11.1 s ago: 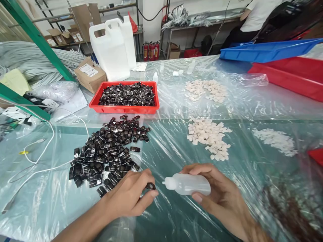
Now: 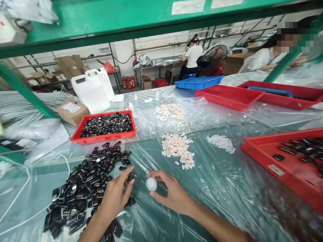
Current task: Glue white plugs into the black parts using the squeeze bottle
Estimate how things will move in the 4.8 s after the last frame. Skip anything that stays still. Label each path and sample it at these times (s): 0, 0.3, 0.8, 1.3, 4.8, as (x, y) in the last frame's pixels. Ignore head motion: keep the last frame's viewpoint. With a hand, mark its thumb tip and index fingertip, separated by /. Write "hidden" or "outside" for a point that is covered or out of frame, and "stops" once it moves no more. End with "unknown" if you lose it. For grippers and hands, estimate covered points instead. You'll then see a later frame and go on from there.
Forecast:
translucent squeeze bottle: (151, 184) (154, 181) (157, 180) (160, 184) (162, 194)
small black plastic part: (131, 177) (134, 182) (138, 184) (140, 184) (134, 194)
left hand: (134, 182)/(134, 170) (137, 186)/(137, 178) (138, 186)/(140, 184) (137, 185)/(142, 183) (139, 192)/(138, 191)
right hand: (154, 189)/(149, 179) (155, 186)/(151, 177) (159, 184)/(153, 176) (161, 187)/(154, 179) (158, 199)/(156, 187)

